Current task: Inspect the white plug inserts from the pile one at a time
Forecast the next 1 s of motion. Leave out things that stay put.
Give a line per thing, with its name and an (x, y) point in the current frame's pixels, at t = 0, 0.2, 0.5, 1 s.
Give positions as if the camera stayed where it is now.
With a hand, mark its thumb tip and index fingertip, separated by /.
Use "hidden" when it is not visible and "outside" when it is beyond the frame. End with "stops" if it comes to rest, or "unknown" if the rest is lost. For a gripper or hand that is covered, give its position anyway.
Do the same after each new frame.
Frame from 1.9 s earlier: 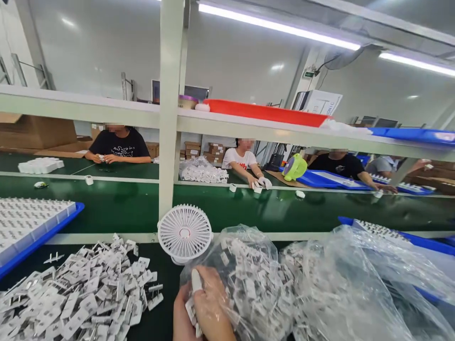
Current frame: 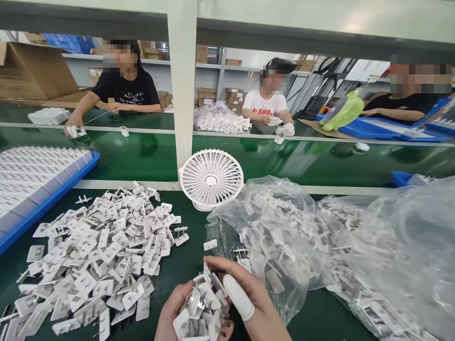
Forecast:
handful of white plug inserts: (203, 308) (198, 308) (196, 302) (192, 295)
right hand: (221, 272)/(207, 260) (207, 274)/(200, 259) (202, 269)/(199, 258) (199, 263)/(193, 253)

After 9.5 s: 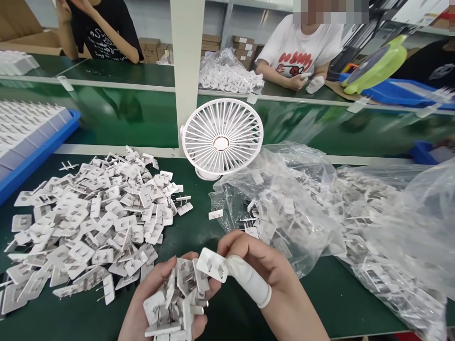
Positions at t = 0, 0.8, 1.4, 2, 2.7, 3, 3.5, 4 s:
handful of white plug inserts: (176, 301) (158, 298) (159, 300) (161, 303) (169, 303) stops
white plug insert: (213, 265) (231, 255) (236, 243) hidden hidden hidden hidden hidden
white plug insert: (215, 214) (215, 214) (215, 214) (213, 219) (235, 282) (233, 281) (224, 274) (226, 271)
left hand: (186, 256)/(192, 258) (166, 257)/(175, 245) (164, 258)/(176, 246) (168, 260)/(178, 252) (177, 259)/(177, 256) (177, 264)/(182, 255) (170, 301)/(159, 261) (178, 271)/(178, 258)
right hand: (225, 255)/(233, 273) (238, 249)/(238, 265) (236, 250)/(224, 231) (235, 229)/(216, 223) (251, 296)/(233, 297) (247, 299)/(231, 302) (238, 293)/(224, 296) (242, 285)/(227, 294)

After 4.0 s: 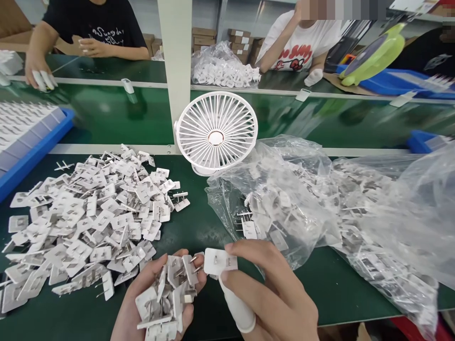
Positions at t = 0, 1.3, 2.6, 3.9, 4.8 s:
white plug insert: hidden (186, 265) (216, 271) (207, 251) (205, 246)
left hand: (175, 265)/(176, 252) (171, 251)/(168, 254) (169, 279)/(167, 255) (169, 252)/(187, 242) (176, 265)/(188, 257)
right hand: (237, 275)/(221, 284) (185, 276)/(167, 251) (200, 291)/(203, 254) (217, 266)/(211, 241) (210, 257)/(227, 264)

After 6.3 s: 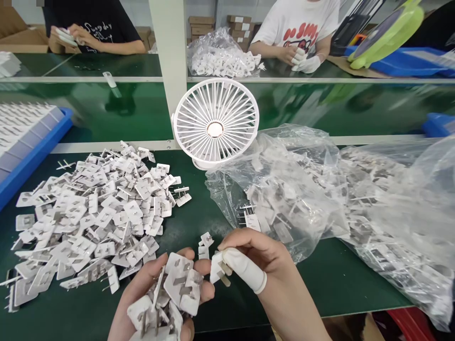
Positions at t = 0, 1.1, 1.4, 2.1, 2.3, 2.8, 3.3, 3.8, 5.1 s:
handful of white plug inserts: (167, 301) (155, 291) (152, 296) (178, 294) (179, 295) (173, 295) (158, 287) (158, 272) (158, 268)
white plug insert: (218, 267) (200, 220) (162, 208) hidden hidden hidden hidden hidden hidden
white plug insert: hidden hidden hidden (212, 243) (217, 241) (205, 250) (188, 242) (188, 232) (185, 228)
left hand: (174, 261)/(193, 254) (161, 254)/(173, 244) (161, 253)/(176, 247) (185, 246)/(205, 245) (186, 256)/(204, 245) (177, 251)/(190, 253) (165, 245)/(193, 239) (163, 235)/(184, 228) (165, 230)/(182, 223)
right hand: (222, 246)/(220, 253) (201, 208)/(204, 221) (167, 206)/(152, 197) (209, 239)/(212, 226) (213, 236)/(209, 229) (216, 267)/(202, 236) (212, 256)/(193, 254) (197, 247)/(192, 219) (203, 241)/(187, 213)

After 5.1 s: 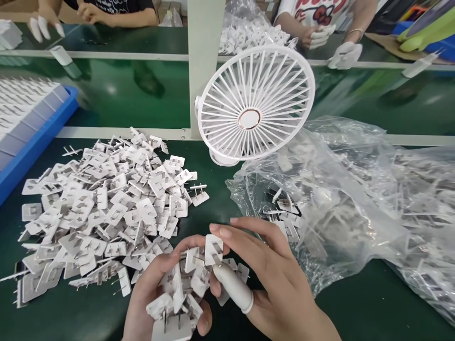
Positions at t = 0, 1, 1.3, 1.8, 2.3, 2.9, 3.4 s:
handful of white plug inserts: (179, 296) (176, 305) (170, 303) (175, 319) (172, 328) (181, 332) (181, 330)
white plug insert: (214, 250) (215, 260) (218, 227) (208, 218) stops
white plug insert: hidden hidden hidden (192, 273) (223, 262) (230, 261) (233, 264)
left hand: (185, 244)/(206, 237) (182, 250)/(209, 249) (178, 253)/(200, 243) (182, 256)/(202, 272) (173, 265)/(213, 260) (179, 265)/(224, 262) (182, 265)/(227, 267)
right hand: (230, 260)/(217, 230) (224, 277)/(224, 245) (224, 242)/(222, 219) (205, 266)/(183, 265) (224, 244)/(236, 254) (233, 249)/(246, 258) (240, 255)/(254, 268)

